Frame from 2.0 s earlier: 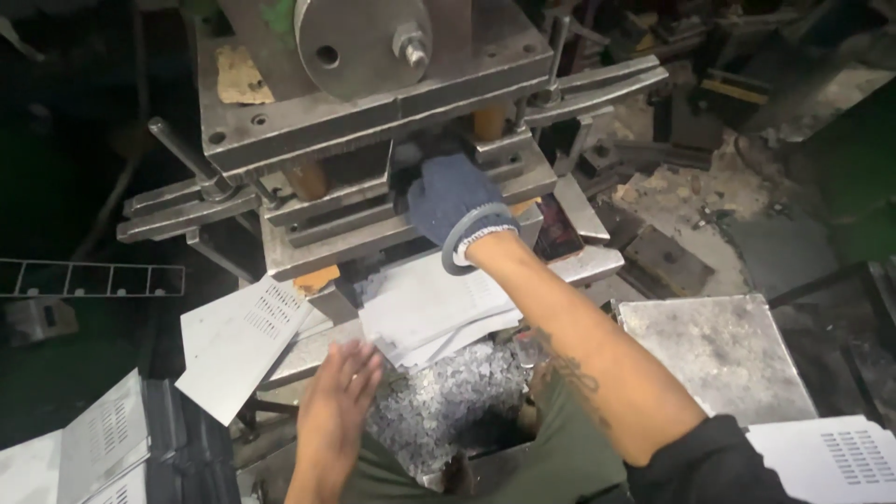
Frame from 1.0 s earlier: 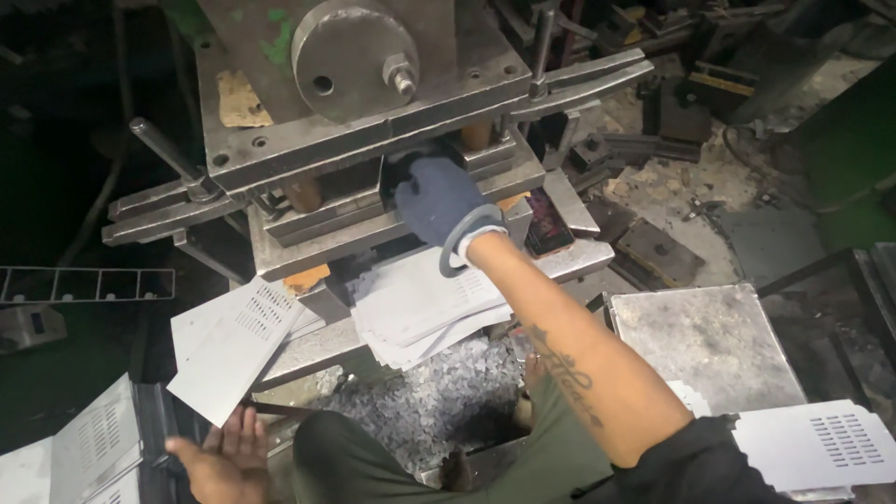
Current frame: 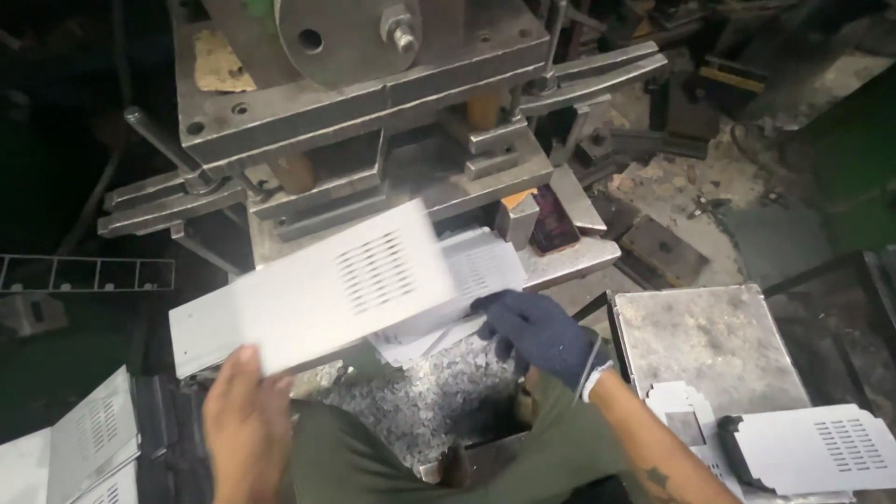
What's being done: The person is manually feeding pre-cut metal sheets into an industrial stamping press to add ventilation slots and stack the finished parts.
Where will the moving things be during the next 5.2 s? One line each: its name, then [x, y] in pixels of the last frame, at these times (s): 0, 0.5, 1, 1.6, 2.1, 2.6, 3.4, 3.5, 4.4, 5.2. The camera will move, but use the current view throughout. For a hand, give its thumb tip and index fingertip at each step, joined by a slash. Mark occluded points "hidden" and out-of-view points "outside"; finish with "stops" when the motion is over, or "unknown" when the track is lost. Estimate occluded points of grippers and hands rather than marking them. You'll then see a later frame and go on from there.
slotted metal sheet: [455, 287] [431, 285] [431, 285] [431, 285] [431, 285] hidden hidden hidden hidden hidden
slotted metal sheet: [343, 287] [422, 138] [421, 130] [420, 142] [417, 125] [445, 273] [427, 279] stops
slotted metal sheet: [203, 329] [203, 329] [203, 329] [248, 311] [235, 338] [205, 372] [396, 198] [398, 202] [421, 126] [422, 127]
left hand: [253, 360]/[258, 348] [311, 263]/[342, 255] [243, 404]/[259, 394] [218, 348]/[171, 365] [210, 398]/[220, 398] [149, 437]/[159, 439] [293, 250]/[313, 249] [302, 256]/[322, 254] [329, 259]/[353, 250] [270, 450]/[284, 432]
right hand: [488, 317]/[472, 313] [408, 171]/[410, 175] [416, 155]/[429, 165] [410, 166]/[423, 174] [429, 140]/[419, 154] [492, 305]/[468, 287] [412, 226]/[409, 237] [413, 245]/[408, 257] [411, 161]/[419, 170] [404, 168]/[420, 176]

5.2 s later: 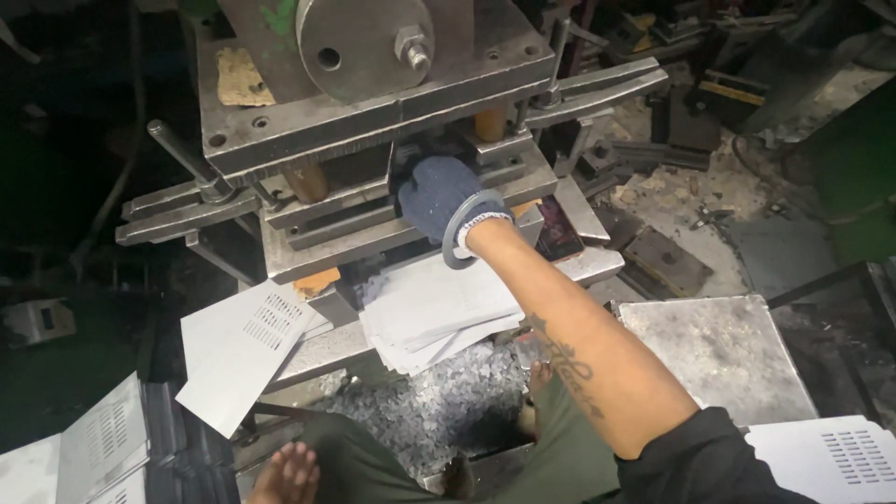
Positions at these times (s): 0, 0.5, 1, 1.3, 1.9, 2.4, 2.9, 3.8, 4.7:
slotted metal sheet: [424, 147] [421, 148] [410, 163] [412, 217] [440, 309] [436, 294] [436, 294] [436, 294] hidden
slotted metal sheet: [248, 360] [248, 360] [243, 353] [229, 377] [390, 260] [417, 142] [425, 143] [415, 158] [440, 289]
slotted metal sheet: hidden hidden hidden [226, 335] [226, 335] [226, 335] [226, 335] [248, 330] [253, 358]
left hand: [271, 466]/[285, 448] [180, 450]/[224, 432] [211, 421]/[225, 414] [199, 457]/[216, 448] [301, 327]/[318, 316] [328, 304]/[362, 293] [229, 409]/[240, 398] [210, 376]/[183, 388] [187, 430]/[185, 421]
right hand: [407, 185]/[422, 192] [410, 188]/[424, 195] [433, 188]/[434, 177] [452, 250]/[428, 234] [470, 320]/[455, 314] [397, 184]/[410, 187] [406, 189]/[420, 194] [424, 168]/[425, 177] [490, 322]/[471, 312]

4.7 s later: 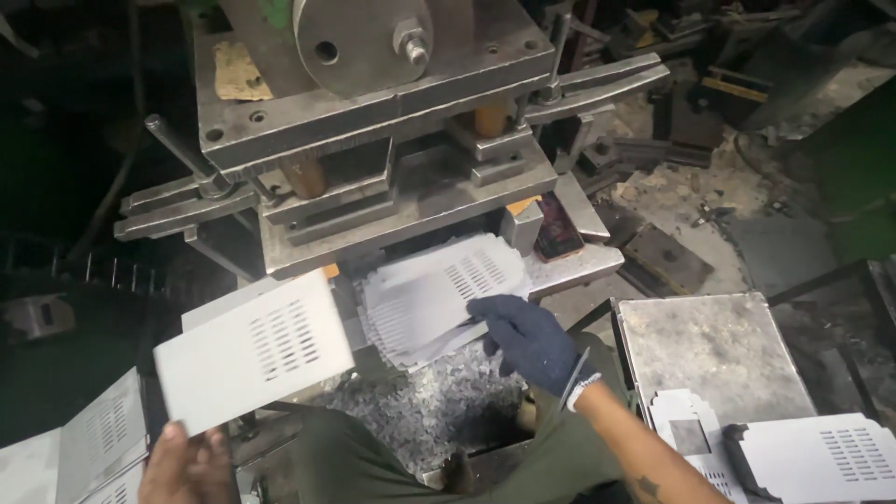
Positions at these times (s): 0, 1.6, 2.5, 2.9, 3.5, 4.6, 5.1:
slotted metal sheet: [441, 284] [458, 304] [458, 304] [458, 304] hidden hidden hidden
slotted metal sheet: [255, 353] [431, 147] [420, 156] [447, 260] [436, 295] stops
slotted metal sheet: [217, 304] [217, 304] [261, 352] [326, 294] [438, 196] [430, 140] [420, 144]
left hand: [190, 424]/[188, 415] [228, 437]/[254, 428] [199, 429]/[208, 430] unknown
right hand: [491, 318]/[472, 308] [415, 176]/[424, 183] [429, 179]/[423, 177] [490, 308]/[465, 290] [454, 260]/[440, 265] [432, 174]/[427, 172] [434, 173]/[431, 176]

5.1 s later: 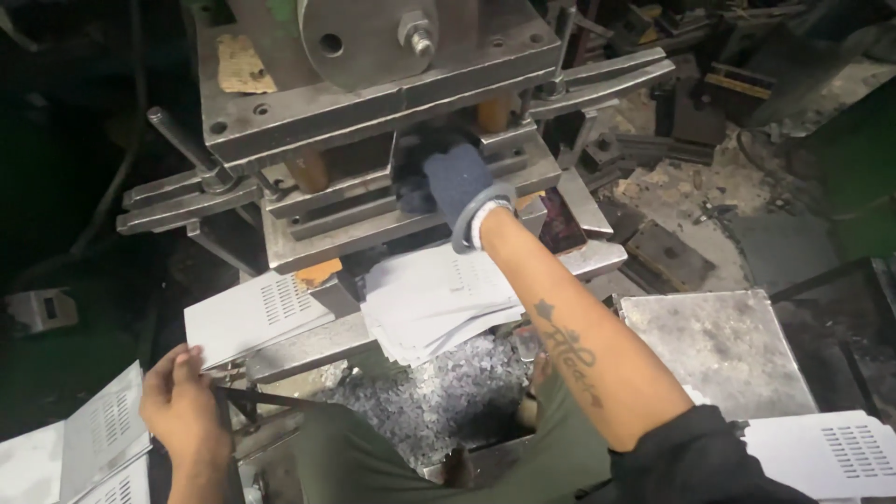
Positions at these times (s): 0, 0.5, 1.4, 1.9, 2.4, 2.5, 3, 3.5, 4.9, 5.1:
slotted metal sheet: [424, 140] [431, 147] [426, 143] [428, 137] [419, 149] [422, 151] [441, 273] [427, 301] stops
slotted metal sheet: [256, 316] [256, 316] [250, 330] [254, 333] [252, 337] [255, 338] [221, 351] [420, 206] [424, 148] [416, 156]
left hand: [189, 356]/[192, 349] [202, 363]/[191, 367] [203, 385]/[201, 384] [188, 397]/[200, 402] [192, 410]/[201, 409] [196, 414]/[206, 409] [192, 432]/[203, 424] [330, 252]/[345, 248] [195, 358]/[171, 365] [235, 347]/[192, 356]
right hand: [437, 170]/[435, 173] [441, 175]/[438, 177] [432, 161]/[438, 170] [422, 181]/[431, 184] [431, 160]/[439, 168] [435, 166]/[437, 167] [493, 312]/[468, 299] [459, 282]/[451, 262] [420, 184]/[434, 182] [422, 179]/[433, 180]

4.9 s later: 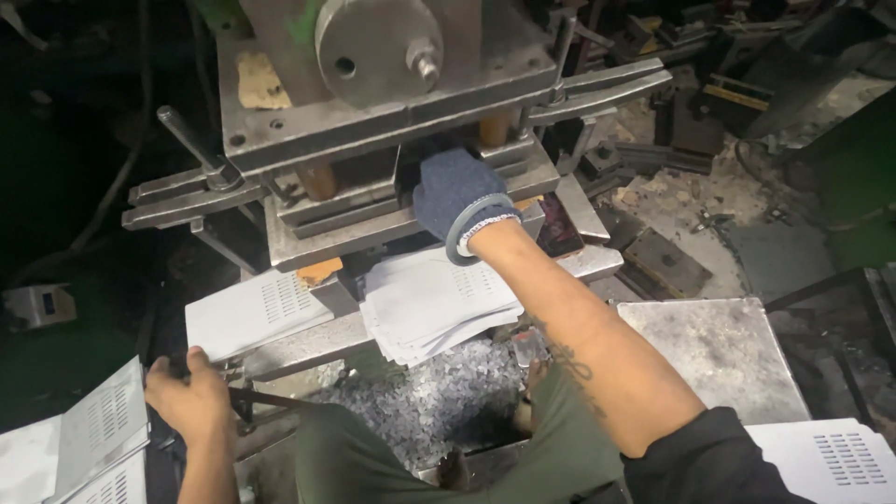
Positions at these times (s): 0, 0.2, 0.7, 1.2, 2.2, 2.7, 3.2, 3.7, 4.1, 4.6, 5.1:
slotted metal sheet: [427, 151] [419, 159] [431, 154] [426, 141] [436, 142] [434, 213] [457, 296] [436, 295] stops
slotted metal sheet: [256, 312] [256, 312] [256, 309] [255, 324] [258, 340] [232, 356] [360, 277] [429, 133] [430, 142] [433, 145] [431, 163]
left hand: [196, 354]/[172, 360] [235, 344]/[193, 352] [215, 344]/[181, 354] [211, 368]/[191, 375] [225, 408]/[233, 405] [187, 428]/[199, 423] [272, 346]/[290, 337] [326, 254]/[346, 243] [297, 317]/[252, 301] [321, 331]/[268, 304] [309, 330]/[270, 308]
right hand: [422, 186]/[435, 184] [424, 182]/[435, 183] [454, 205]/[436, 192] [427, 150]/[412, 143] [431, 161]/[421, 151] [478, 232]/[458, 227] [494, 312]/[481, 315] [411, 170]/[420, 168] [419, 174]/[431, 180] [421, 184]/[429, 182] [455, 178]/[456, 173]

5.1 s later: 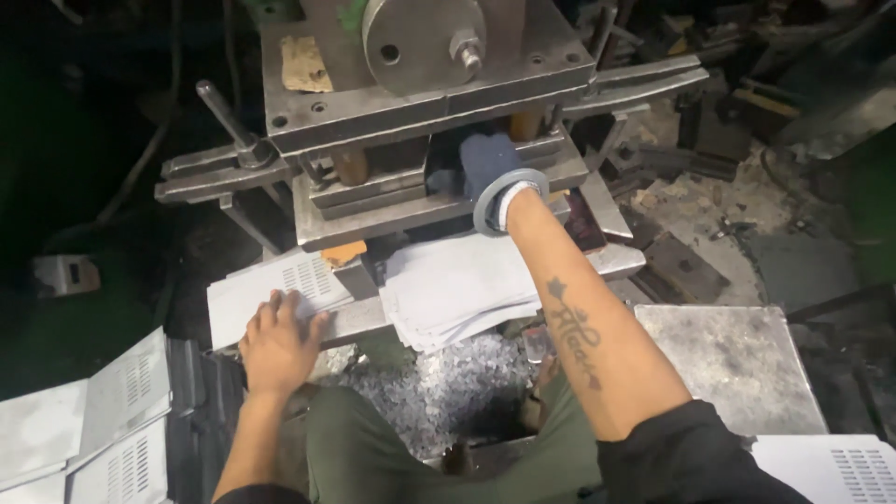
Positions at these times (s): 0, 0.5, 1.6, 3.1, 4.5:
slotted metal sheet: [448, 154] [454, 276] [445, 284] [445, 284] hidden
slotted metal sheet: [277, 294] [254, 307] [449, 174] [446, 141] [445, 284]
slotted metal sheet: hidden hidden [261, 302] [257, 303] [455, 149]
left hand: [320, 317]/[282, 293] [191, 347]/[199, 353] [351, 212]/[373, 206] [185, 351]/[198, 354] [354, 197]/[368, 194]
right hand: [470, 170]/[472, 166] [504, 310]/[481, 298] [435, 212]/[430, 204] [440, 154]/[448, 162] [443, 181]/[439, 180]

